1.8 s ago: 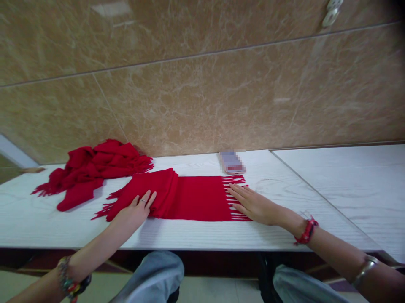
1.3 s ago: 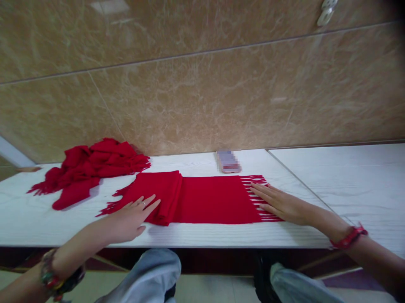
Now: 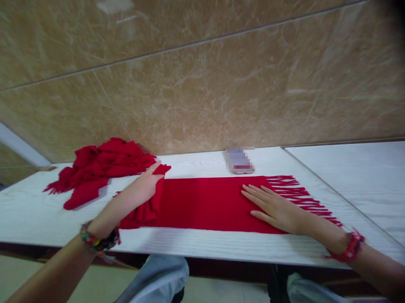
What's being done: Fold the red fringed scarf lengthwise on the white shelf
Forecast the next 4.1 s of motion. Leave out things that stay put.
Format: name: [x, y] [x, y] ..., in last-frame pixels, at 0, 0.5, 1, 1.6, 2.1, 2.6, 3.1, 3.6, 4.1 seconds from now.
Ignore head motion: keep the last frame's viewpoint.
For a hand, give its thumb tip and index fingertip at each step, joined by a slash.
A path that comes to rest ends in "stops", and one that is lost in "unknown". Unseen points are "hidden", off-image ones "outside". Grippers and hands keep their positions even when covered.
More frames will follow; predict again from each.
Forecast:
long red fringed scarf: [196, 203] [210, 201] [213, 201] [209, 200] [211, 199] [218, 201] [223, 198] [228, 199] [223, 198]
right hand: [252, 213]/[241, 193] [311, 197]/[297, 185] [289, 202]/[275, 188] [299, 201]/[283, 184] [281, 198]/[269, 179] [275, 187]/[273, 173] [313, 186]/[302, 176] [277, 205]/[269, 185] [354, 199]/[338, 189]

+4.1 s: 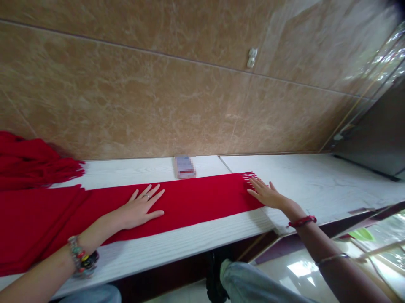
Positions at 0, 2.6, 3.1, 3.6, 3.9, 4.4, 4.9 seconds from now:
long red fringed scarf: [166, 206] [139, 219] [135, 219] [139, 217] [142, 215] [146, 211] [146, 221]
left hand: [162, 211]/[163, 191] [42, 220]/[67, 187] outside unknown
right hand: [251, 193]/[245, 188] [192, 206]/[184, 194] unknown

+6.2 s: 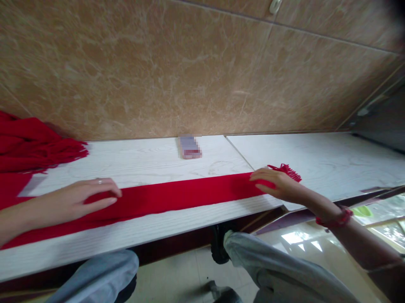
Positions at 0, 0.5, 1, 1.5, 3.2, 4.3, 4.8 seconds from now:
long red fringed scarf: [155, 199] [140, 191] [144, 176] [155, 173] [167, 171] [165, 173] [164, 176]
left hand: [124, 197]/[123, 199] [180, 194]/[185, 178] [169, 181]/[174, 168] [193, 178]/[196, 165] [206, 180]/[211, 169] stops
right hand: [255, 185]/[248, 183] [207, 184]/[200, 172] [224, 167]/[218, 159] [253, 155]/[249, 148] unknown

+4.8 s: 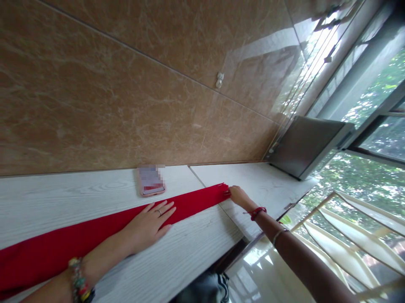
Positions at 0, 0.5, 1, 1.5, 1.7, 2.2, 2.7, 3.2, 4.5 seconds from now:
long red fringed scarf: [111, 227] [109, 228] [108, 228] [106, 229] [104, 227] [104, 228] [104, 229] [88, 238] [37, 259]
left hand: [171, 226]/[177, 209] [171, 226]/[176, 209] [172, 226]/[177, 210] [171, 226]/[177, 210] [172, 226]/[177, 210] [172, 226]/[177, 210] [171, 226]/[177, 209] [172, 230]/[173, 209] [102, 254]/[107, 225]
right hand: [232, 194]/[228, 195] [233, 195]/[228, 196] [214, 188]/[215, 184] [213, 186]/[213, 183] [221, 182]/[221, 180] [225, 182]/[224, 181] [224, 188]/[220, 183] [185, 202]/[179, 194] [117, 246]/[115, 221]

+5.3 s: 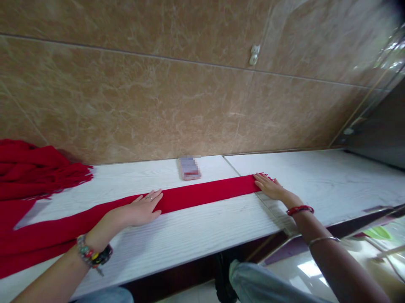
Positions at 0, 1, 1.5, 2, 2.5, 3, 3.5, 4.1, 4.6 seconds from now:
long red fringed scarf: [142, 202] [131, 210] [134, 214] [136, 212] [134, 215] [133, 214] [133, 215] [138, 213] [138, 213]
left hand: [160, 211]/[163, 194] [108, 231]/[112, 203] [115, 234]/[126, 212] [107, 224]/[126, 215] [101, 234]/[124, 219] [84, 233]/[110, 218] [79, 242]/[111, 231] [140, 225]/[147, 207] [148, 218]/[150, 201]
right hand: [257, 184]/[250, 180] [154, 212]/[148, 199] [181, 207]/[173, 195] [167, 216]/[158, 205] [167, 216]/[156, 216] [172, 215]/[158, 216] [173, 213]/[158, 217] [157, 228]/[150, 208] [157, 215]/[156, 198]

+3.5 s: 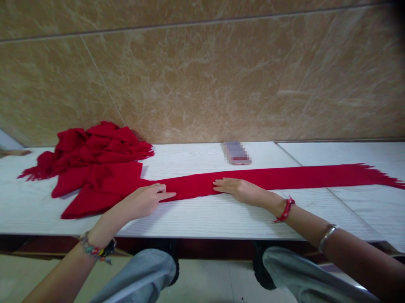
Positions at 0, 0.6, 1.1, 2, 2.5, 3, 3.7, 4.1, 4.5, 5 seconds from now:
long red fringed scarf: [192, 185] [195, 185] [195, 185] [205, 177] [209, 179] [207, 180] [184, 186] stops
left hand: [157, 197]/[175, 194] [198, 195]/[201, 181] [203, 190]/[203, 177] [227, 184]/[223, 169] [265, 184]/[265, 172] [265, 186]/[261, 172] [174, 198]/[176, 179] [172, 198]/[175, 182] [134, 195]/[149, 188] [127, 201]/[135, 202]
right hand: [226, 190]/[212, 191] [215, 200]/[205, 182] [213, 189]/[209, 174] [282, 172]/[274, 161] [331, 172]/[317, 164] [303, 164]/[295, 156] [196, 196]/[187, 184] [192, 200]/[183, 188] [174, 198]/[174, 197] [181, 199]/[170, 197]

